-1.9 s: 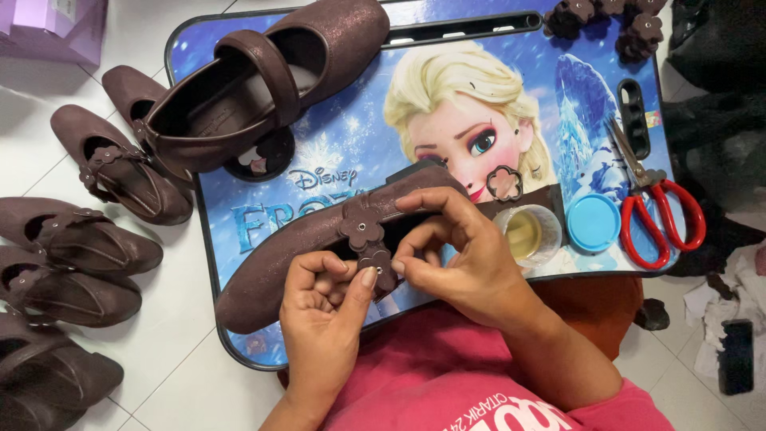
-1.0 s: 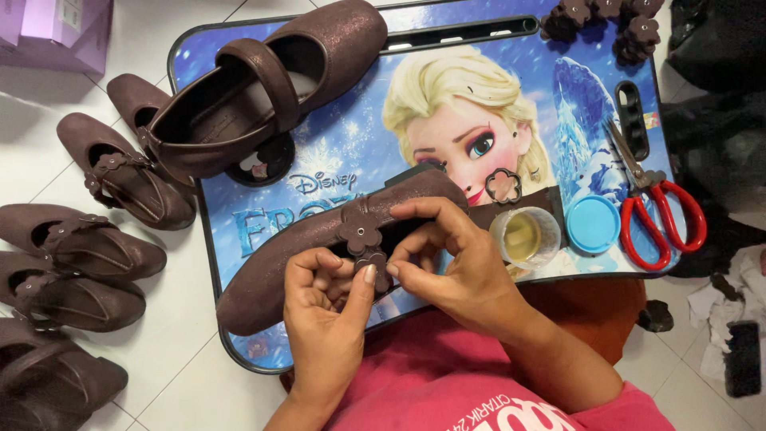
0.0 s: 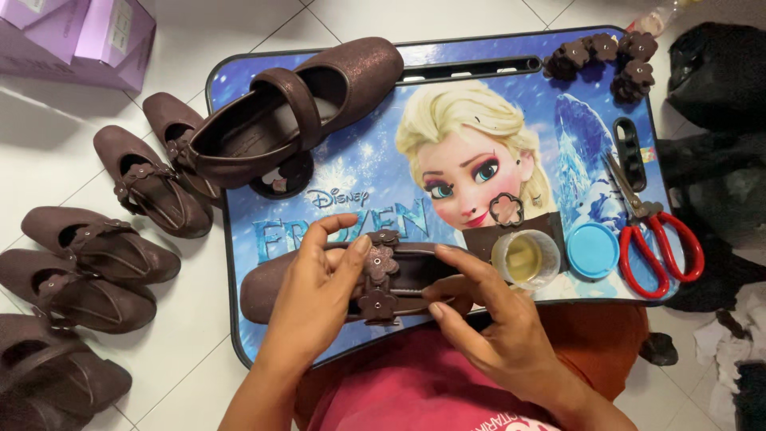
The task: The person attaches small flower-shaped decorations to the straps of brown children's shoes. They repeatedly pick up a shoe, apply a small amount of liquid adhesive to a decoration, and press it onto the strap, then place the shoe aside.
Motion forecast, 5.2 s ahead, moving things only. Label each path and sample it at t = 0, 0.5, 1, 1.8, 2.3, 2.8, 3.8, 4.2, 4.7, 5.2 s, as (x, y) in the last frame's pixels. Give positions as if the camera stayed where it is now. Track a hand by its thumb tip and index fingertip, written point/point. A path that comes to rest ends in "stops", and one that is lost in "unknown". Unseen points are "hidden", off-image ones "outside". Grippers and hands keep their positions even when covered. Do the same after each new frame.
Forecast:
brown shoe with flower-decorated strap: (365, 283) (361, 280) (349, 281) (348, 285) (371, 250) (370, 249) (374, 246) (372, 251) (375, 252) (180, 389)
left hand: (368, 241)/(356, 221) (376, 309)/(346, 238) (375, 311)/(351, 253) (379, 249)/(380, 180) (342, 274)/(301, 229) (354, 274)/(308, 211) (343, 276)/(313, 208) (356, 270)/(294, 204) (363, 284)/(275, 211) outside/(12, 428)
right hand: (439, 314)/(446, 252) (428, 313)/(431, 251) (388, 310)/(370, 283) (456, 305)/(531, 219) (427, 289)/(485, 212) (405, 269)/(447, 206) (413, 258)/(422, 210) (409, 262)/(435, 208) (422, 319)/(488, 297) (441, 305)/(509, 278)

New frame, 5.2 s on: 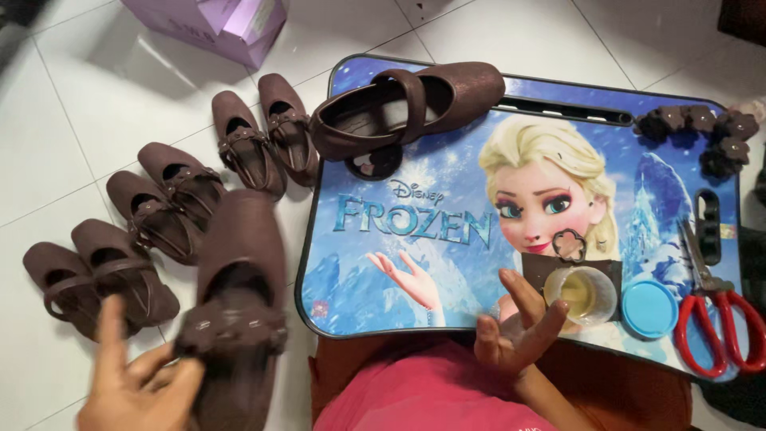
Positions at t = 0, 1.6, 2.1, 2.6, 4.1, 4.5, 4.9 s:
stack of brown flower decorations: (736, 126) (753, 124) (726, 126) (728, 119) (579, 205) (581, 206) (575, 206)
right hand: (487, 315)/(566, 302) outside (745, 117)/outside (726, 115)/outside (553, 314)/(588, 284) (565, 320)/(601, 296) (564, 325)/(599, 324)

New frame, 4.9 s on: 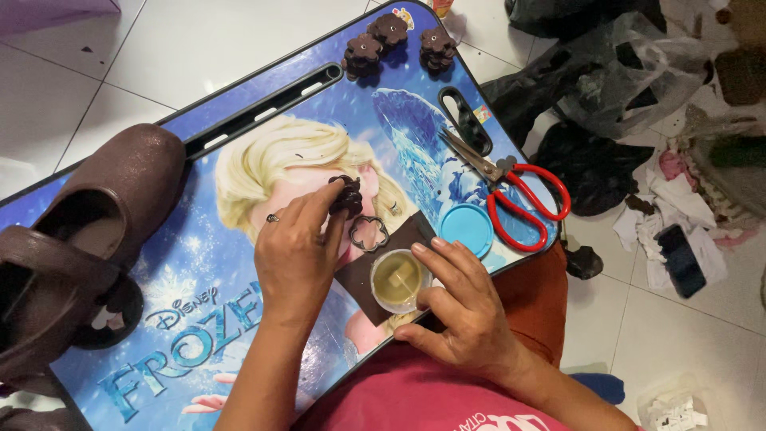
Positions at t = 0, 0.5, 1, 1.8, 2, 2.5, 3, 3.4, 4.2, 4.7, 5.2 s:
brown shoe with strap: (69, 251) (69, 251) (69, 251) (69, 251) (69, 251) (69, 251) (69, 251) (83, 242) (256, 377) (248, 379) (246, 383)
brown flower decoration: hidden (320, 226) (355, 318) (355, 340) (352, 337) (352, 339) (351, 361) (326, 339) (269, 419) outside outside
left hand: (343, 213)/(337, 184) (309, 235)/(303, 211) (334, 324)/(324, 286) (334, 347)/(314, 294) (330, 345)/(310, 295) (323, 350)/(307, 298) (325, 360)/(322, 312) (128, 304)/(49, 298) outside/(248, 421) outside/(245, 418) outside
right hand: (394, 333)/(424, 301) (429, 365)/(435, 330) (409, 350)/(384, 339) (387, 348)/(366, 332) (381, 362)/(359, 347) (396, 338)/(377, 318) (365, 356)/(362, 336) (348, 339)/(343, 270) (280, 421)/(233, 357) (272, 429)/(221, 373) (271, 429)/(222, 373)

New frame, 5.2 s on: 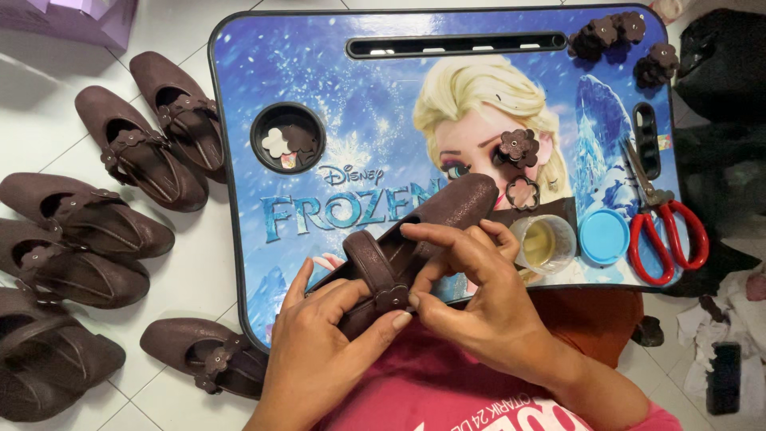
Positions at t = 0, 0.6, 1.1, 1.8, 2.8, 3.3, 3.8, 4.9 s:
brown shoe with strap: (393, 259) (392, 258) (392, 255) (389, 253) (333, 154) stops
brown flower decoration: (394, 299) (391, 294) (385, 283) (371, 291) (367, 119) stops
left hand: (404, 321)/(382, 307) (391, 298)/(371, 312) (380, 284)/(362, 302) (390, 293)/(376, 281) (470, 205)/(457, 162) (533, 165)/(535, 136) (523, 164)/(528, 139) (528, 268)/(527, 229)
right hand: (419, 301)/(406, 232) (414, 294)/(407, 223) (433, 286)/(427, 215) (440, 304)/(438, 233) (595, 296)/(599, 238) (523, 282)/(555, 239) (539, 289)/(567, 256) (590, 295)/(585, 263)

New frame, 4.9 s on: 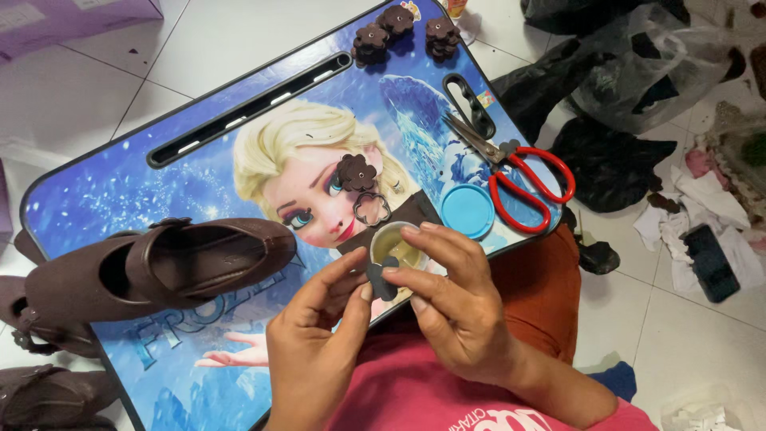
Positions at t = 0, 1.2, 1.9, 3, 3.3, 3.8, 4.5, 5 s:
brown shoe with strap: (162, 271) (162, 271) (162, 271) (227, 342) (224, 350) (211, 356) (206, 355) (203, 356)
brown flower decoration: (383, 279) (366, 299) (329, 328) (272, 352) (257, 353) (246, 356) (250, 349) (250, 347)
left hand: (368, 291)/(358, 253) (347, 302)/(346, 267) (312, 322)/(321, 293) (261, 360)/(238, 354) (277, 372)/(245, 352) (282, 385)/(248, 353) (269, 378)/(247, 348) (252, 359)/(252, 353)
right hand: (419, 296)/(392, 273) (400, 307)/(374, 287) (346, 314)/(336, 300) (296, 344)/(269, 277) (284, 342)/(256, 277) (272, 340)/(224, 279) (272, 334)/(240, 271) (273, 339)/(237, 275)

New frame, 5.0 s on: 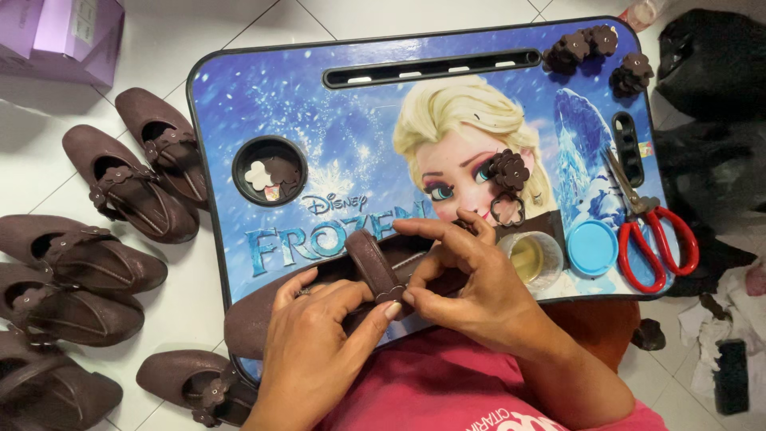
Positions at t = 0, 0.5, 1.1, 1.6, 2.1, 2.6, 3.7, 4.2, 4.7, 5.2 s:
brown shoe with strap: (357, 291) (358, 292) (362, 296) (362, 314) (341, 283) (332, 260) stops
brown flower decoration: hidden hidden hidden (376, 268) (361, 232) (346, 222) stops
brown flower decoration: (393, 298) (394, 302) (396, 315) (401, 354) hidden hidden (375, 298) stops
brown flower decoration: hidden hidden hidden hidden hidden hidden (461, 286) (465, 293) (485, 296) (496, 308)
left hand: (392, 310)/(380, 303) (398, 310)/(382, 302) (395, 316)/(370, 324) (411, 358)/(392, 326) (385, 312)/(374, 294) (354, 292)/(352, 272) (459, 297)/(465, 271) (459, 291)/(460, 267) (468, 294)/(474, 266) (470, 303)/(473, 270)
right hand: (413, 299)/(400, 225) (415, 305)/(397, 234) (458, 291)/(474, 208) (523, 301)/(540, 235) (571, 230)/(610, 174) (515, 185)/(553, 116) (517, 299)/(545, 260) (522, 308)/(550, 282) (545, 340)/(546, 309) (529, 322)/(522, 294)

